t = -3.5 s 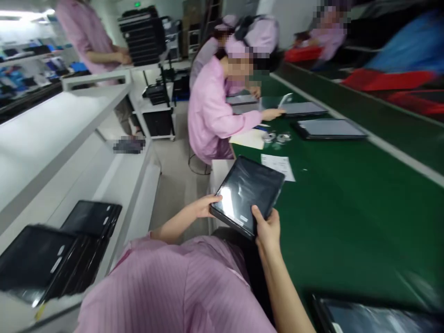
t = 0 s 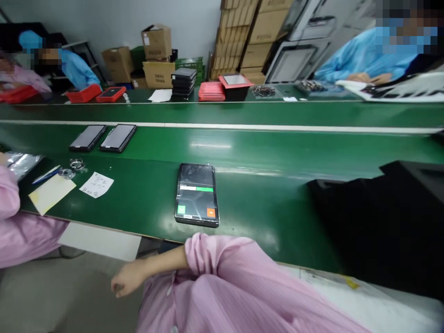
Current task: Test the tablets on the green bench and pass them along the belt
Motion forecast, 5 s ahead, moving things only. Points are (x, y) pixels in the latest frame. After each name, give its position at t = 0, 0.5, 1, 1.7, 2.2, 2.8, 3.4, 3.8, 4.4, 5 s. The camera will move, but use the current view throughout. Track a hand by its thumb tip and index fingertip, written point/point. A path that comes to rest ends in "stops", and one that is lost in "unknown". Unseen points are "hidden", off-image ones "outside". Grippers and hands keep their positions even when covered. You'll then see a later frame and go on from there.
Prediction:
black tablet: (197, 193) (197, 193) (197, 193) (198, 195) (208, 169) (263, 160) stops
silver pen: hidden hidden hidden hidden (350, 279) (376, 305) outside outside (360, 332) (352, 322)
right hand: (117, 298)/(116, 293) (170, 221)/(165, 215) (198, 187)/(194, 178) (214, 174)/(212, 171) (229, 179)/(232, 172) (365, 304)/(355, 288) outside outside (318, 292)/(325, 305) (314, 288)/(322, 307)

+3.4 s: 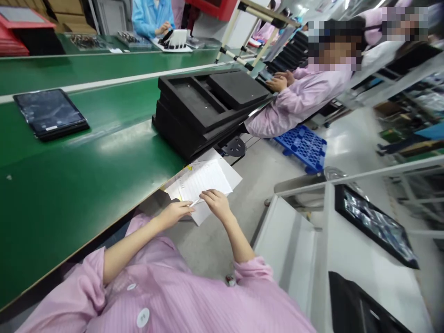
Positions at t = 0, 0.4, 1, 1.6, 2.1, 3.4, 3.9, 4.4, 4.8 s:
silver pen: (197, 201) (225, 188) (201, 187) stops
left hand: (189, 212)/(195, 209) (193, 215)/(191, 196) (190, 216)/(187, 198) stops
right hand: (204, 196)/(199, 196) (210, 186)/(213, 190) (185, 186)/(191, 189) stops

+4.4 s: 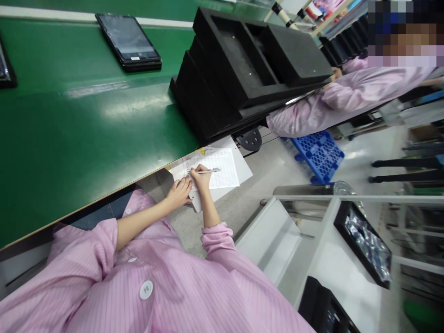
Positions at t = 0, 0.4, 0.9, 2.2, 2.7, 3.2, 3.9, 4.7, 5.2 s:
black tablet: (4, 67) (4, 67) (4, 67) (4, 67) (4, 67) (4, 67) (4, 67) (54, 16) (59, 31)
silver pen: (207, 171) (206, 171) (207, 171) (207, 171) (215, 169) (219, 171) (227, 169) (212, 159) (212, 159)
left hand: (190, 200)/(191, 182) (190, 200)/(191, 182) (190, 199)/(191, 182) (190, 199)/(192, 182) (190, 198)/(192, 182) (188, 199)/(192, 183) outside/(16, 90) outside outside
right hand: (192, 169)/(197, 175) (193, 169)/(198, 175) (193, 169)/(198, 175) (194, 168)/(199, 174) (199, 166)/(204, 172) (203, 168)/(209, 175) (213, 162)/(216, 167) (84, 52)/(85, 54) (84, 80)/(87, 79)

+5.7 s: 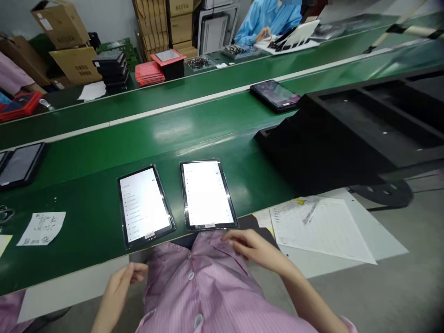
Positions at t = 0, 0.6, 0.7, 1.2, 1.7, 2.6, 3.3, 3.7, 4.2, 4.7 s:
black tablet: (207, 194) (207, 194) (207, 194) (207, 194) (207, 194) (207, 194) (208, 195) (198, 195) stops
left hand: (132, 259)/(143, 261) (141, 244)/(131, 222) (132, 242)/(121, 222) (144, 235)/(137, 218) (130, 240)/(119, 220) (133, 221)/(126, 205) (131, 186)/(130, 176) (150, 163)/(145, 171) (152, 169)/(145, 172) (152, 170)/(147, 173)
right hand: (224, 240)/(219, 242) (222, 207)/(215, 196) (220, 209)/(213, 200) (204, 210)/(199, 198) (207, 210)/(201, 198) (200, 203)/(198, 189) (213, 170)/(213, 156) (202, 147)/(195, 147) (199, 161)/(192, 164) (204, 153)/(197, 163)

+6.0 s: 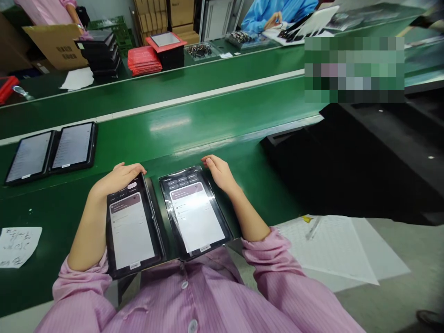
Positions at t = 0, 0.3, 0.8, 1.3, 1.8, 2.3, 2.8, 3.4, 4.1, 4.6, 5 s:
black tablet: (133, 227) (137, 229) (136, 231) (135, 225) (137, 225) (138, 221) (139, 219) (138, 220) (136, 221) (136, 222) (134, 227)
left hand: (140, 166)/(146, 175) (158, 187)/(162, 174) (164, 187)/(169, 173) (138, 185)/(138, 179) (135, 202)/(140, 180) (108, 182)/(114, 183) (111, 191)/(114, 188) (114, 189)/(111, 186) (110, 201)/(110, 185) (129, 197)/(129, 177) (153, 190)/(151, 183)
right hand: (206, 158)/(199, 163) (201, 162)/(202, 174) (209, 157)/(193, 166) (195, 177)/(198, 155) (201, 206)/(190, 164) (176, 179)/(171, 170) (161, 191)/(162, 181) (194, 203)/(195, 169) (202, 198)/(207, 171) (179, 245)/(176, 233) (207, 182)/(205, 175)

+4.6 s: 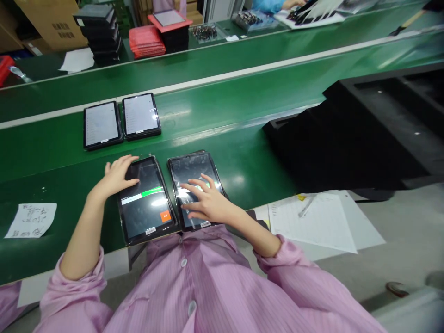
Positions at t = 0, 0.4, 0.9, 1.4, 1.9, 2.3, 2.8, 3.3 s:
black tablet: (145, 200) (145, 204) (145, 203) (139, 206) (135, 213) (86, 175) (73, 144) (73, 144)
black tablet: (198, 191) (199, 191) (202, 194) (197, 200) (137, 207) (81, 167) (65, 130) (65, 130)
black tablet: (102, 125) (102, 125) (102, 125) (102, 125) (102, 125) (102, 125) (124, 105) (135, 134)
black tablet: (141, 116) (141, 116) (141, 116) (141, 116) (141, 116) (141, 116) (161, 92) (183, 116)
left hand: (138, 177)/(137, 159) (162, 171)/(159, 165) (168, 176)/(165, 162) (180, 185)/(167, 172) (166, 236)/(163, 218) (113, 190)/(108, 180) (132, 134)/(133, 134) (137, 174)/(134, 175)
right hand: (187, 217)/(184, 209) (213, 163)/(210, 158) (213, 163)/(213, 161) (240, 181)/(225, 168) (159, 194)/(156, 179) (170, 150)/(166, 150) (189, 120)/(184, 121) (198, 155)/(202, 160)

